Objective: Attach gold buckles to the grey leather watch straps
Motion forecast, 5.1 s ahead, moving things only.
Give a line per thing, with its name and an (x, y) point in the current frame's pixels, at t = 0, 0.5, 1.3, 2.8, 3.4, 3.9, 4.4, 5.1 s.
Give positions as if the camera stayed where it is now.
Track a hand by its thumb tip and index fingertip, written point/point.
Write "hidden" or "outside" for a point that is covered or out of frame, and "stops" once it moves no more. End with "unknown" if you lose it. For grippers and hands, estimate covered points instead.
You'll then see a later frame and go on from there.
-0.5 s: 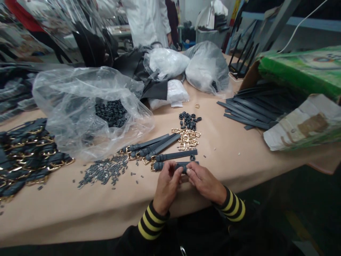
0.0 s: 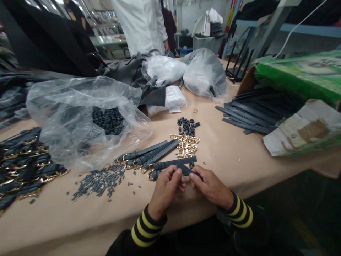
grey leather watch strap: (191, 174) (207, 168) (205, 179) (195, 189) (198, 186) (197, 185) (193, 188) (197, 189)
gold buckle: hidden (184, 150) (186, 172) (189, 187) (183, 185) (186, 184) (187, 187) (185, 188)
left hand: (182, 167)/(182, 174) (183, 153)/(184, 154) (185, 169)/(188, 168) (189, 183)/(188, 183) (181, 182)/(180, 189) (184, 182)/(182, 182) (186, 183)/(183, 181) (184, 191)/(185, 185)
right hand: (192, 173)/(195, 180) (198, 159)/(198, 165) (190, 174)/(192, 177) (191, 188)/(191, 188) (188, 185)/(187, 185) (189, 184)/(190, 185) (189, 188)/(192, 182) (188, 192)/(189, 191)

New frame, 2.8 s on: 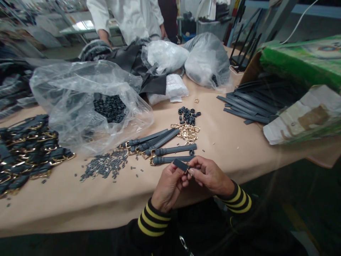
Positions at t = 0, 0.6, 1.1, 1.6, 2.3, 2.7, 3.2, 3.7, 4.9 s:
grey leather watch strap: (193, 171) (195, 169) (195, 169) (191, 171) (195, 172) (191, 174) (189, 167) (193, 155) (191, 156)
gold buckle: (187, 170) (182, 169) (184, 168) (185, 170) (183, 171) (173, 169) (175, 166) (172, 161) (172, 165)
small grey keeper loop: hidden hidden hidden hidden hidden (181, 172) (187, 163) (193, 155) hidden
left hand: (187, 166)/(186, 167) (180, 165)/(179, 172) (183, 166)/(181, 166) (184, 166)/(182, 165) (182, 173)/(183, 169) (179, 167)/(174, 172) (184, 166)/(182, 170) (181, 157)/(180, 164) (181, 161)/(179, 166)
right hand: (189, 171)/(189, 171) (186, 168)/(185, 168) (187, 167)/(188, 169) (187, 171)/(190, 166) (186, 174)/(187, 174) (189, 178)/(188, 179) (187, 171)/(189, 172) (194, 121)/(193, 124) (187, 162)/(186, 161)

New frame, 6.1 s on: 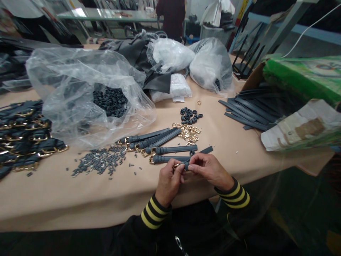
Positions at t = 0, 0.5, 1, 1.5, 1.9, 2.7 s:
grey leather watch strap: (194, 158) (192, 157) (192, 155) (195, 163) (194, 169) (187, 171)
left hand: (184, 165)/(183, 170) (180, 164)/(183, 168) (184, 168)/(184, 167) (185, 168)/(183, 171) (189, 171)/(186, 174) (185, 173)/(188, 170)
right hand: (188, 167)/(190, 166) (187, 167)/(186, 166) (185, 169)/(185, 169) (202, 162)/(201, 160) (195, 173)/(198, 180) (187, 174)/(185, 180)

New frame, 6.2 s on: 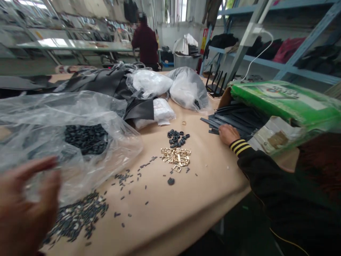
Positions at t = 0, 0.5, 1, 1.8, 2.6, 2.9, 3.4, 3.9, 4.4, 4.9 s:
grey leather watch strap: (224, 129) (190, 206) (192, 211) (191, 212) (192, 213) (195, 211) (204, 202) (207, 204) (208, 206) (206, 213)
small grey keeper loop: (171, 181) (171, 181) (171, 181) (171, 181) (171, 181) (171, 181) (172, 182) (180, 190) (181, 188) (182, 197)
right hand: (220, 130)/(220, 132) (178, 196)/(177, 202) (175, 205)/(174, 204) (176, 205)/(176, 204) (175, 205)/(175, 205) (176, 203)/(177, 204) (188, 184)/(191, 186) (186, 180)/(187, 181) (185, 189)/(184, 191) (182, 194)/(181, 201)

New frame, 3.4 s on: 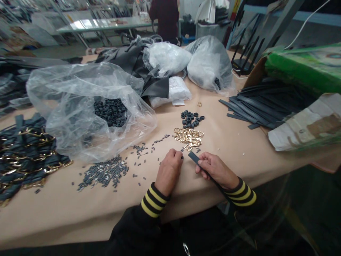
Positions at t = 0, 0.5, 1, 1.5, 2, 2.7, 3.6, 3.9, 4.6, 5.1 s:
grey leather watch strap: (211, 178) (213, 180) (214, 183) (212, 187) (194, 175) (198, 173) (196, 173) (193, 173) (193, 173) (192, 169)
small grey keeper loop: (182, 157) (189, 165) (190, 163) (189, 169) (179, 172) (185, 167) (187, 169) (185, 166) (187, 167) (195, 167)
left hand: (181, 160)/(184, 160) (179, 161)/(181, 160) (191, 166)/(191, 168) (190, 170)/(188, 174) (186, 170)/(185, 172) (186, 171)/(184, 167) (187, 173)/(187, 168) (185, 168)/(183, 164) (189, 169)/(188, 168) (180, 163)/(180, 168)
right hand: (197, 160)/(200, 163) (195, 157)/(196, 158) (193, 165)/(192, 166) (190, 168)/(188, 173) (188, 173)/(186, 172) (195, 168)/(196, 176) (192, 168)/(192, 175) (189, 167)/(191, 174) (191, 163)/(189, 163) (189, 170)/(189, 170)

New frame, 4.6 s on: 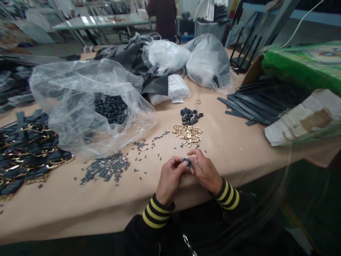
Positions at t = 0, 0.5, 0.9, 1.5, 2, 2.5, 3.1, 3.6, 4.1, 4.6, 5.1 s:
grey leather watch strap: (192, 166) (191, 163) (201, 155) (201, 155) (198, 149) (198, 163) (195, 158) (195, 164) (192, 160) (193, 171) (192, 167)
gold buckle: hidden hidden (177, 131) (178, 131) (182, 141) (181, 163) (182, 167) (178, 162) (174, 161) (176, 163) (184, 168)
small grey keeper loop: (186, 161) (193, 161) hidden hidden hidden hidden hidden hidden hidden hidden hidden
left hand: (188, 163)/(187, 162) (179, 157)/(180, 163) (180, 137)/(183, 136) (177, 131)/(179, 129) (183, 143)/(183, 143) (182, 161)/(184, 163) (182, 164)/(184, 165) (177, 159)/(180, 165) (175, 160)/(175, 159) (174, 162)/(173, 159) (186, 166)/(182, 166)
right hand: (190, 157)/(188, 157) (188, 164)/(189, 164) (196, 153)/(197, 154) (196, 151)/(198, 152) (192, 147)/(192, 150) (182, 162)/(182, 162) (180, 161)/(182, 161) (184, 162)/(182, 164) (187, 159)/(187, 162) (191, 168)/(189, 169) (186, 169)/(183, 164)

